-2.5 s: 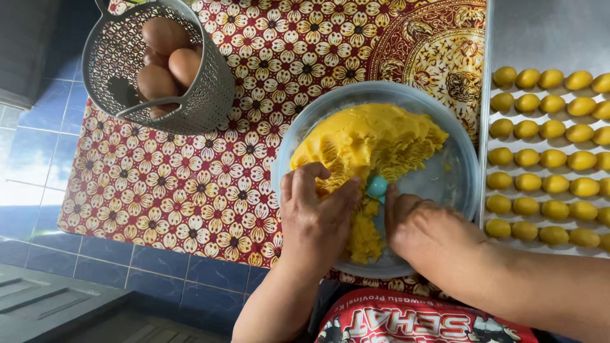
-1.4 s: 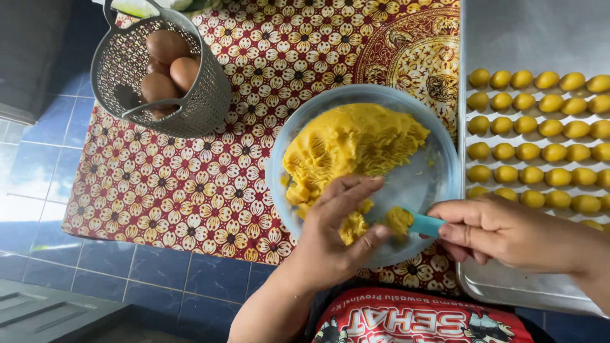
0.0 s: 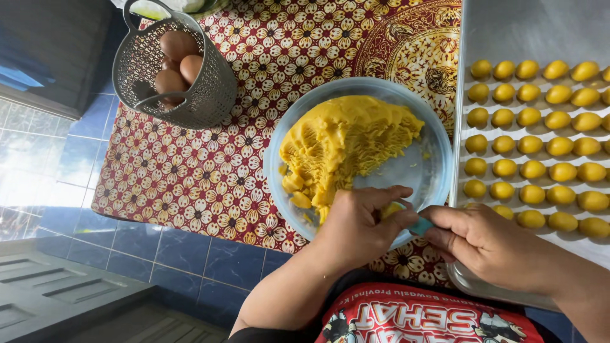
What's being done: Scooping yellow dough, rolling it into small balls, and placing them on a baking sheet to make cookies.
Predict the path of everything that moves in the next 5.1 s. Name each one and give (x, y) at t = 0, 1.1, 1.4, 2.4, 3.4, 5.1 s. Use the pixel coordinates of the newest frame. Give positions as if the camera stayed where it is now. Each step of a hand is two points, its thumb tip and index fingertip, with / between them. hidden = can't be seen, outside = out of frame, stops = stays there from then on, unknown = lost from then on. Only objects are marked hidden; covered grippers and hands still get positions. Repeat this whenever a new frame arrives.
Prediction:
turquoise measuring spoon: (418, 225) (418, 231) (414, 231) (421, 208) stops
small yellow dough ball: (392, 212) (390, 218) (388, 215) (402, 219) hidden outside
left hand: (414, 214)/(412, 195) (410, 233)/(405, 210) (395, 222)/(404, 200) (406, 184)/(429, 150) outside outside
right hand: (428, 234)/(441, 249) (428, 244)/(420, 252) (427, 246)/(419, 249) (476, 237)/(473, 149) outside outside

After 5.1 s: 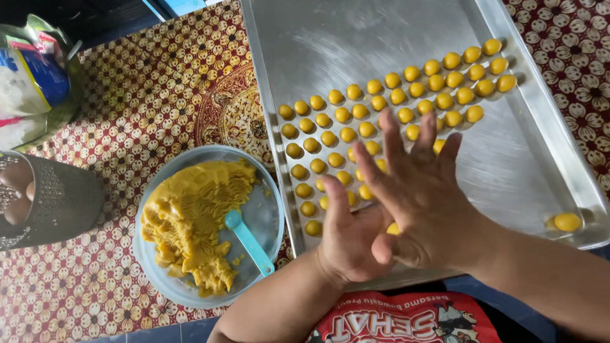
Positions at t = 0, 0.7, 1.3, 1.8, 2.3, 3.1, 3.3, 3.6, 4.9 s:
small yellow dough ball: (394, 230) (384, 238) (381, 231) (369, 228) (356, 224) (382, 228) (387, 228) (484, 127) (498, 104)
left hand: (313, 173)/(412, 143) (320, 174)/(421, 160) (331, 177)/(423, 159) (325, 171)/(425, 163) (327, 223)/(338, 159) (354, 176)/(409, 158) (342, 170)/(411, 157) (388, 184)/(421, 178) (416, 198)/(426, 192)
right hand: (372, 273)/(345, 165) (365, 279)/(335, 179) (357, 266)/(333, 157) (332, 300)/(298, 196) (381, 234)/(343, 129) (384, 239)/(383, 224) (390, 238)/(384, 222) (474, 149)/(474, 115) (496, 119)/(497, 95)

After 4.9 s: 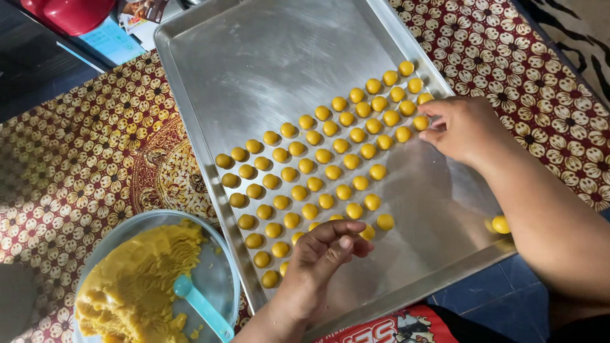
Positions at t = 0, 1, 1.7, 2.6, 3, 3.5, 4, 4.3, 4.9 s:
turquoise measuring spoon: (204, 308) (204, 308) (181, 291) (176, 306) (174, 288) (202, 314) (210, 329) (213, 334) (216, 327)
small yellow dough ball: hidden hidden hidden hidden hidden (186, 320) (175, 336) outside outside
left hand: (351, 242)/(364, 230) (287, 321)/(292, 272) outside/(100, 341) (112, 340)/(101, 329) outside/(87, 337) outside outside/(190, 315) outside/(187, 311) outside/(145, 332)
right hand: (423, 137)/(419, 114) (369, 189)/(359, 160) (204, 321)/(199, 301) (195, 308)/(201, 308) (209, 290)/(178, 281) (215, 314)/(199, 317) (214, 340)/(204, 341) (217, 342)/outside (222, 334)/outside

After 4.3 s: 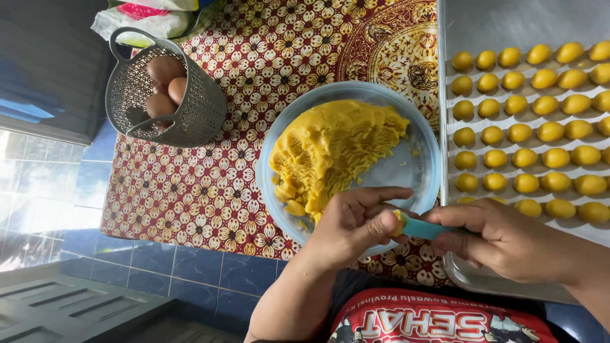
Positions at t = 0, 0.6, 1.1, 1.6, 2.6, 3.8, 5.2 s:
turquoise measuring spoon: (422, 229) (437, 223) (431, 229) (430, 229) (421, 238) hidden (431, 224)
small yellow dough ball: (397, 222) (404, 214) (397, 217) (396, 218) (391, 225) (372, 218) hidden
left hand: (398, 223)/(411, 194) (414, 260)/(407, 188) (410, 231)/(402, 193) (371, 204)/(382, 203) (401, 230)/(404, 215) (332, 171)/(401, 152) (503, 191)/outside
right hand: (434, 239)/(426, 252) (445, 233)/(424, 243) (440, 238)/(419, 248) (442, 241)/(419, 245) (434, 253)/(399, 241) (375, 226)/(357, 139) outside/(570, 274)

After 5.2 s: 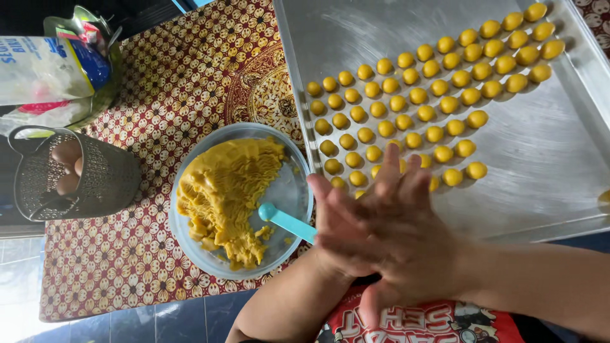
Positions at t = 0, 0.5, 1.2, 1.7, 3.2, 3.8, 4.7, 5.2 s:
small yellow dough ball: hidden (394, 217) (391, 207) (389, 199) hidden (374, 209) (490, 180) (585, 57)
left hand: (310, 179)/(401, 148) (304, 173)/(385, 133) (309, 171)/(389, 130) (313, 165)/(412, 137) (320, 164)/(403, 139) (316, 162)/(402, 133) (382, 150)/(456, 146) (493, 164)/(499, 159)
right hand: (368, 325)/(321, 229) (379, 257)/(353, 155) (366, 296)/(321, 216) (373, 241)/(352, 138) (340, 302)/(293, 217) (398, 199)/(384, 131) (463, 211)/(450, 176) (566, 77)/(577, 49)

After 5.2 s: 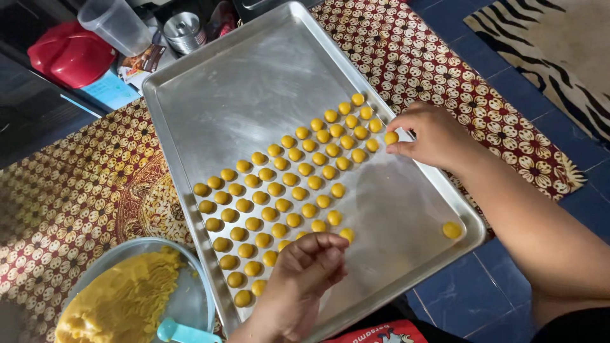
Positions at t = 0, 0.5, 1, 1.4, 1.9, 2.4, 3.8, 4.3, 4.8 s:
turquoise measuring spoon: (189, 334) (189, 334) (189, 334) (189, 334) (189, 334) (175, 335) (179, 310) (170, 322) (156, 326)
small yellow dough ball: (391, 138) (388, 140) (388, 140) (388, 139) (346, 146) hidden hidden hidden hidden
left hand: (337, 251)/(344, 242) (342, 254)/(350, 246) (343, 255)/(350, 246) (338, 256)/(346, 246) (238, 313)/(232, 292) outside outside outside outside
right hand: (390, 150)/(389, 130) (387, 154)/(385, 133) (388, 153)/(388, 129) (387, 151)/(388, 129) (323, 201)/(318, 184) outside/(188, 336) (207, 302)/(179, 304) (197, 333)/(182, 333) (177, 322)/(172, 324)

